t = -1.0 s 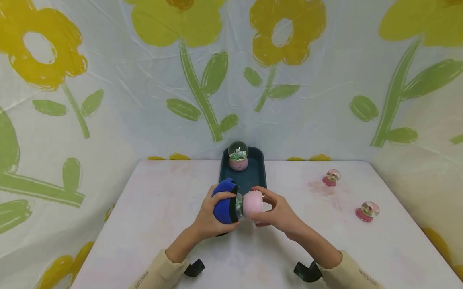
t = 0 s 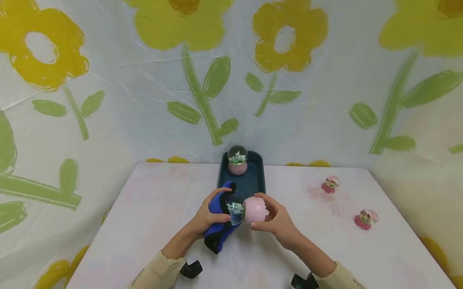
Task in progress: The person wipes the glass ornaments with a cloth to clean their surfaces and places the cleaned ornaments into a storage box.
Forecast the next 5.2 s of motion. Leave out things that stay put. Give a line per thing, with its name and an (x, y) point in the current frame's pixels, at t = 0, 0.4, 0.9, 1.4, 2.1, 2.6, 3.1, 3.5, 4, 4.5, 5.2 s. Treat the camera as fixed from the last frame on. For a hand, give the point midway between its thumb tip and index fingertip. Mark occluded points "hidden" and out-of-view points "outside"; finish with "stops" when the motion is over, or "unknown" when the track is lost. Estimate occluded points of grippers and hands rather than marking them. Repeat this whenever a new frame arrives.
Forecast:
large snow globe with pale pink base: (246, 210) (242, 215) (240, 218) (246, 209) (243, 201) (245, 210) (244, 205) (247, 204) (247, 208) (249, 213) (249, 206)
left hand: (238, 202) (237, 208) (240, 212) (240, 204) (236, 192) (239, 209) (236, 200) (239, 198) (240, 203) (243, 207) (240, 198)
right hand: (259, 210) (255, 212) (250, 229) (257, 208) (251, 210) (258, 204) (252, 212) (257, 209) (257, 209) (257, 221) (260, 211)

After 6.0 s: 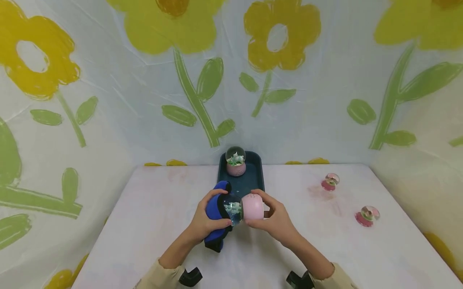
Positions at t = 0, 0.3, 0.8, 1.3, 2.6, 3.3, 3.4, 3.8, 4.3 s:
blue cloth with black trim: (216, 215) (217, 216) (215, 215) (222, 222) (222, 215) (220, 219) (221, 217) (220, 224) (220, 218)
large snow globe with pale pink base: (243, 208) (243, 208) (244, 209) (246, 221) (250, 211) (243, 220) (245, 216) (246, 228) (246, 221)
left hand: (236, 205) (235, 202) (232, 198) (242, 209) (242, 205) (241, 214) stops
right hand: (256, 207) (256, 207) (254, 211) (251, 221) (262, 208) (250, 220) (249, 216) (247, 231) (251, 223)

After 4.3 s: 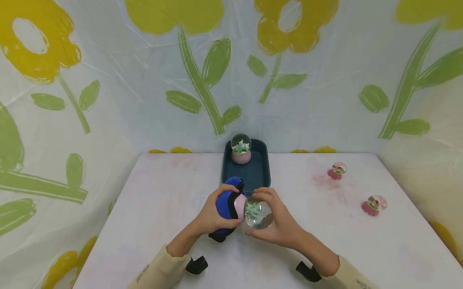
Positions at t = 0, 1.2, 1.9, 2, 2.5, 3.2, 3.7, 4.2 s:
blue cloth with black trim: (226, 208) (227, 213) (235, 205) (232, 204) (228, 217) (235, 204) (232, 211) (234, 202)
large snow globe with pale pink base: (252, 211) (249, 207) (256, 206) (255, 206) (250, 209) (259, 204) (253, 200) (257, 198)
left hand: (248, 206) (246, 197) (254, 210) (251, 207) (247, 196) (254, 208) (247, 191) (253, 201)
right hand: (257, 212) (256, 216) (260, 198) (259, 198) (257, 218) (262, 200) (261, 203) (262, 196)

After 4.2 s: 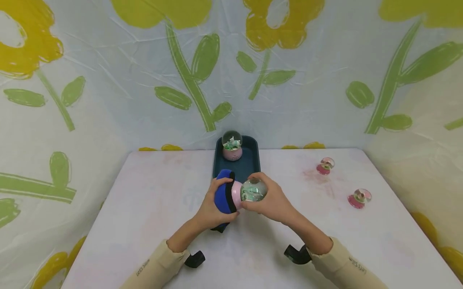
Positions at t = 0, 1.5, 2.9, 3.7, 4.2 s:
blue cloth with black trim: (224, 197) (224, 196) (226, 196) (216, 197) (214, 201)
large snow globe with pale pink base: (247, 193) (248, 198) (251, 195) (255, 171) (246, 155)
left hand: (243, 196) (245, 198) (244, 200) (234, 198) (233, 202)
right hand: (252, 191) (253, 197) (258, 193) (263, 164) (254, 149)

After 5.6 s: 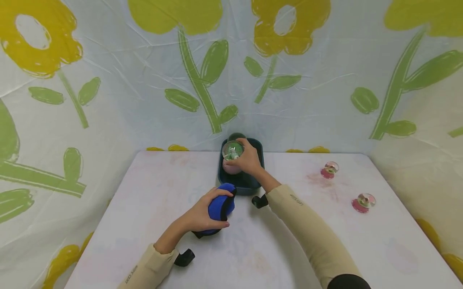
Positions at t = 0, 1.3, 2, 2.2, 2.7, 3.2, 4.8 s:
right hand: (238, 151) (239, 157) (239, 156) (238, 156) (251, 151) (304, 149) (340, 170)

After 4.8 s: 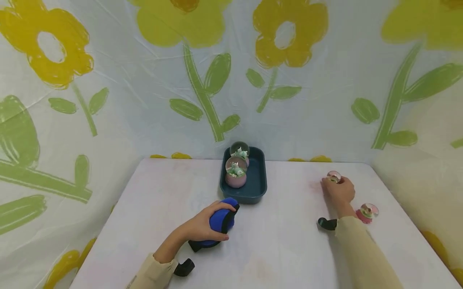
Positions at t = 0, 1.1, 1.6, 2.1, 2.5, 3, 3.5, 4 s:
blue cloth with black trim: (221, 221) (226, 223) (226, 220) (225, 216) (223, 213) (223, 210) (226, 212) (227, 214)
small snow globe with dark pink base: (332, 179) (327, 178) (307, 184) (280, 193) (260, 199) (244, 206) (242, 204) (238, 203)
left hand: (238, 222) (244, 224) (245, 220) (244, 214) (242, 209) (244, 202) stops
right hand: (341, 178) (332, 177) (312, 182) (288, 196) (269, 203) (252, 208) stops

